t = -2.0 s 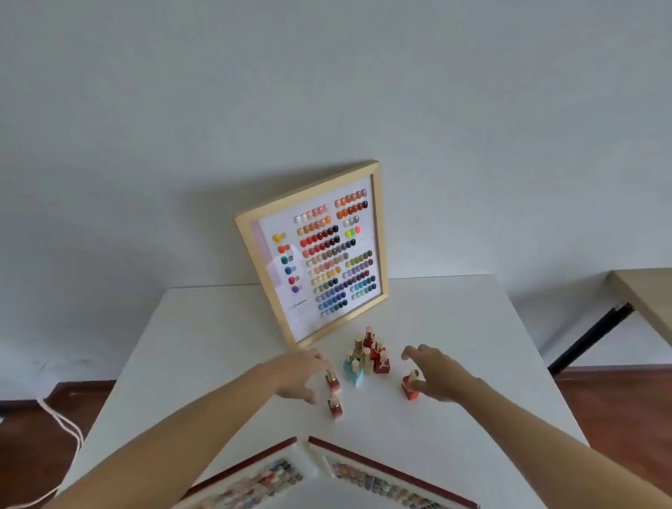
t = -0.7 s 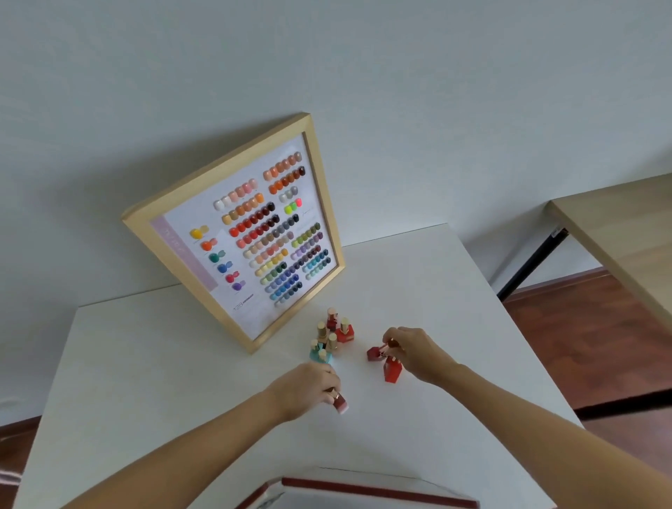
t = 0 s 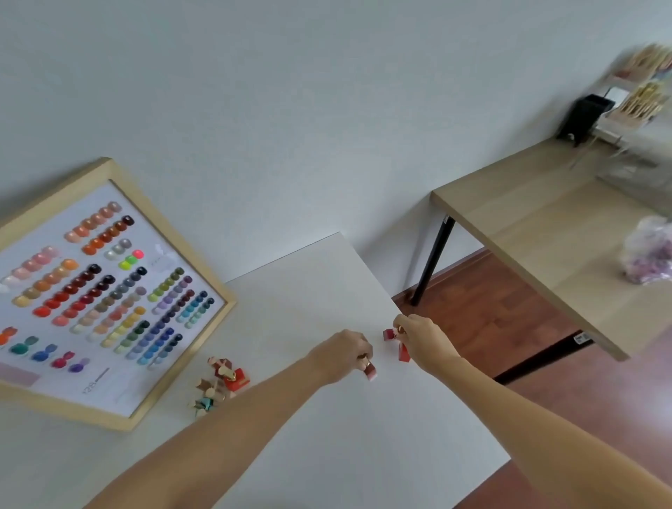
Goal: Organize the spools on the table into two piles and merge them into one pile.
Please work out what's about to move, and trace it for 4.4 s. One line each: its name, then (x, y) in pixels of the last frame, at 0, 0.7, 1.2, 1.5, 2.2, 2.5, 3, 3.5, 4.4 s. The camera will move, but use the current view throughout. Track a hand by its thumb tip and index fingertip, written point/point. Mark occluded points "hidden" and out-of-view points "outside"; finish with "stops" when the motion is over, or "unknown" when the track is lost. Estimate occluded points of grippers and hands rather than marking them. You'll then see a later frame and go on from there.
pair of dusty pink polish bottles: (369, 369) (391, 345) (386, 341) stops
pair of turquoise polish bottles: (205, 402) (205, 402) (205, 402) (205, 402) (214, 417) (215, 423) (265, 426) (374, 399) (403, 378)
orange-red polish bottle: (236, 379) (236, 379) (236, 379) (236, 379) (238, 382) (239, 384) (321, 385) (418, 395) (419, 375)
crimson polish bottle: (223, 368) (223, 368) (223, 368) (223, 368) (222, 371) (229, 373) (309, 371) (407, 380) (418, 360)
left hand: (360, 361)/(363, 360) (383, 339)/(392, 329) (264, 373)/(271, 350) (193, 408)/(191, 375) (208, 413)/(209, 406) (201, 418)/(207, 402) (255, 419)/(262, 408) (371, 389)/(377, 378) (400, 365)/(409, 355)
right hand: (401, 330)/(399, 330) (418, 348)/(401, 320) (362, 352)/(345, 331) (270, 375)/(257, 351) (216, 371)/(207, 359) (224, 369)/(226, 361) (312, 361)/(311, 360) (417, 373)/(410, 367) (423, 365)/(414, 345)

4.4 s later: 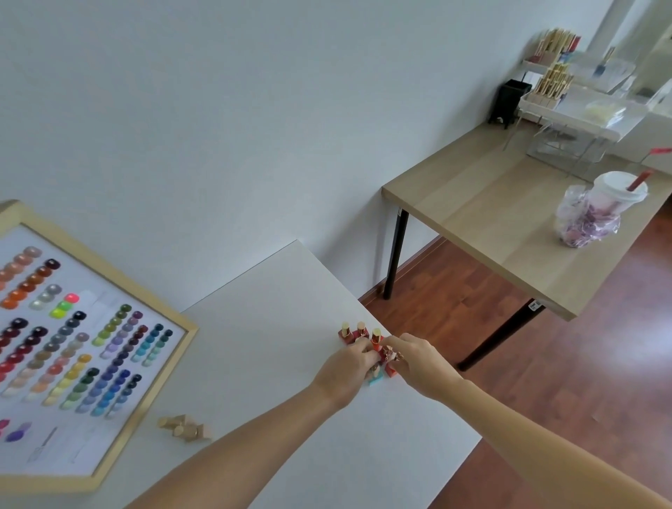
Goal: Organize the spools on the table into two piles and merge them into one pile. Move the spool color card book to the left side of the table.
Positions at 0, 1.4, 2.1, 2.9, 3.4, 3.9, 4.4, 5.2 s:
beige polish bottle: (174, 424) (169, 432) (208, 388) (345, 311) (351, 316) (352, 321) hidden hidden
beige polish bottle: (193, 431) (187, 436) (252, 363) (374, 319) (372, 320) (374, 327) hidden hidden
left hand: (367, 364)/(376, 352) (164, 427)/(169, 410) (198, 376)/(200, 371) (333, 304)/(342, 298) (341, 309)/(352, 300) (313, 327)/(317, 306) (158, 480)/(160, 435) outside
right hand: (390, 360)/(378, 341) (180, 437)/(179, 424) (256, 351)/(256, 347) (381, 305)/(380, 313) (373, 311)/(376, 315) (365, 300)/(362, 293) (270, 403)/(267, 394) outside

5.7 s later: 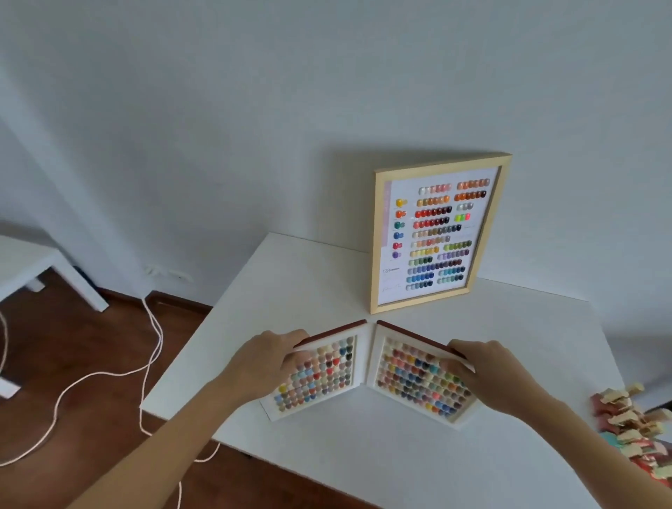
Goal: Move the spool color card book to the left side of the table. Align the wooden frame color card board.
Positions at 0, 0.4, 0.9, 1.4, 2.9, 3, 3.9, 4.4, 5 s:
wooden framed color chart: (434, 235) (434, 235) (434, 235) (434, 235) (425, 233) (421, 236) (424, 228) (424, 229) (425, 221)
open color swatch book: (369, 364) (289, 312) (234, 274) (228, 268) (235, 271) stops
left hand: (311, 350)/(313, 338) (231, 310)/(230, 305) (185, 274)/(180, 277) (188, 272)/(180, 275) (381, 249)/(369, 232) (378, 246)/(368, 231) (376, 218)/(372, 204) (377, 217)/(371, 200) (383, 218)/(373, 192)
right hand: (441, 360)/(440, 366) (342, 289)/(342, 289) (275, 248)/(279, 250) (268, 243)/(274, 245) (485, 236)/(498, 228) (482, 234)/(493, 223) (483, 239)/(486, 235) (482, 241)/(488, 235) (501, 250)/(508, 238)

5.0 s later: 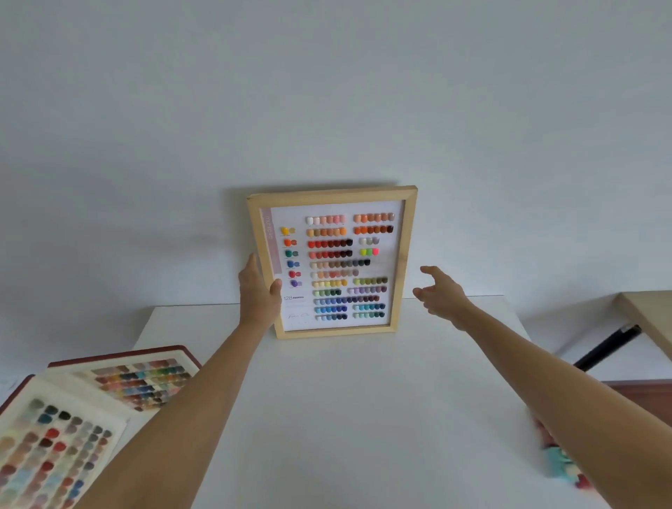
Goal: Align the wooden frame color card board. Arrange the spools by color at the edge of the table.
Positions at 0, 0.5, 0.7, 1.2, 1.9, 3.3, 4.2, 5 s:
pair of dusty pink polish bottles: hidden (552, 431) (552, 431) (552, 431) (551, 428) (549, 433) (535, 429) (492, 309)
beige polish bottle: hidden (549, 404) (549, 404) (549, 404) (549, 404) (549, 404) (546, 400) (514, 315)
beige polish bottle: hidden (583, 424) (583, 424) (583, 424) (580, 406) (575, 401) (552, 385) (517, 304)
left hand: (280, 281)/(259, 253) (378, 342)/(372, 311) (431, 375)/(432, 347) (573, 429)/(579, 415) (561, 422)/(565, 414) (511, 419)/(544, 412) (534, 445)/(535, 419) (500, 323)/(489, 307)
right hand: (416, 290)/(421, 271) (562, 363)/(552, 354) (623, 397)/(609, 387) (616, 420)/(603, 410) (603, 400)/(588, 392) (568, 400)/(557, 391) (544, 412)/(543, 373) (510, 324)/(511, 311)

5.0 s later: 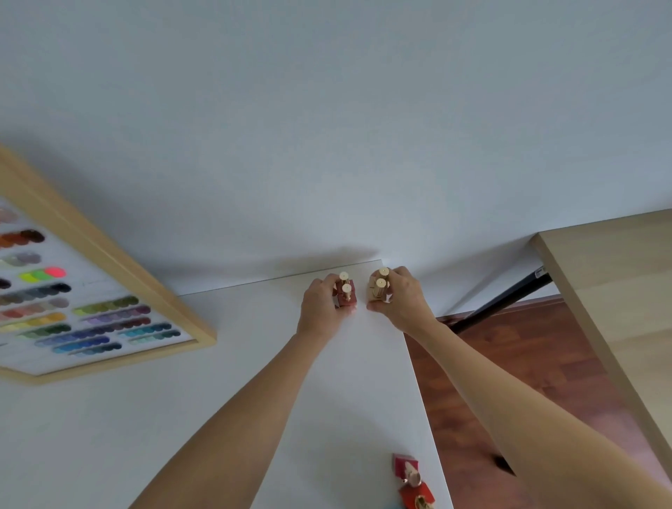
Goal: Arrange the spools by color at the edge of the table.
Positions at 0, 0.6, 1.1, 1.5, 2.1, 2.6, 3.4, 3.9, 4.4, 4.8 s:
pair of dusty pink polish bottles: (344, 291) (353, 265) stops
pair of turquoise polish bottles: outside outside outside outside outside outside outside (296, 424) (299, 322) (302, 297)
orange-red polish bottle: (417, 496) (417, 496) (417, 496) (417, 496) (417, 496) (417, 496) (411, 504) (409, 388) (334, 291) (330, 275)
orange-red polish bottle: outside outside outside outside outside outside outside (439, 410) (346, 305) (339, 291)
beige polish bottle: (378, 292) (373, 266) stops
beige polish bottle: (380, 278) (369, 251) stops
left hand: (355, 309)/(344, 285) (355, 279)/(358, 276) (356, 316)/(338, 294) outside/(370, 468) outside/(394, 508) outside outside/(318, 508) (304, 443)/(295, 410) (305, 336)/(296, 311) (307, 312)/(299, 291)
right hand: (370, 307)/(375, 285) (375, 280)/(371, 265) (397, 301)/(401, 275) (453, 446)/(442, 442) outside outside outside (438, 401)/(425, 389) (341, 286)/(338, 286) (341, 281)/(334, 267)

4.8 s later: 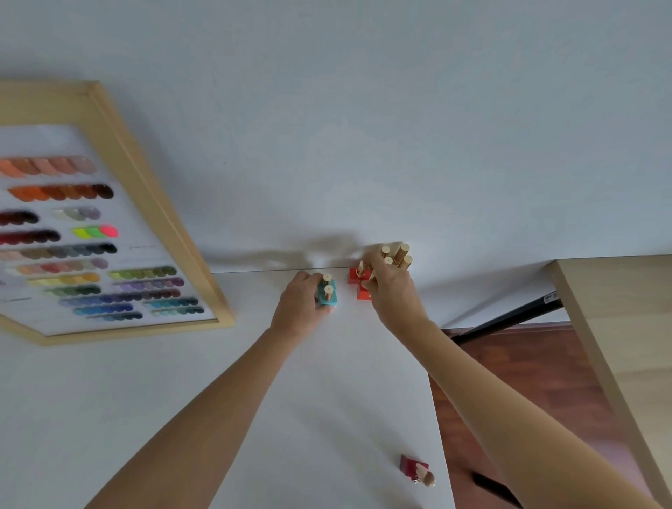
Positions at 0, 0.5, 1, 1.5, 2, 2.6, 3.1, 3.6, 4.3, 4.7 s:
pair of turquoise polish bottles: (327, 292) (333, 286) (340, 279) (344, 269) stops
orange-red polish bottle: (358, 274) (358, 270) (364, 261) stops
orange-red polish bottle: (364, 291) (359, 284) (364, 274) stops
crimson polish bottle: (415, 469) (415, 469) (415, 469) (415, 469) (415, 469) (415, 469) (417, 465) (361, 358) (330, 293) (325, 290)
crimson polish bottle: outside outside outside outside outside outside outside (310, 336) (320, 274) (320, 276)
left hand: (331, 307)/(324, 285) (341, 298)/(325, 278) (359, 292)/(334, 277) (361, 283)/(343, 271) (357, 305)/(329, 280) outside outside (305, 339)/(302, 329) (321, 276)/(322, 266) (326, 304)/(318, 278)
right hand: (372, 281)/(367, 266) (366, 285)/(371, 267) (385, 290)/(408, 261) (389, 279)/(393, 274) (406, 310)/(416, 286) (454, 473)/(432, 461) (427, 478)/(421, 464) (376, 357)/(378, 344) (341, 291)/(334, 282) (348, 291)/(347, 281)

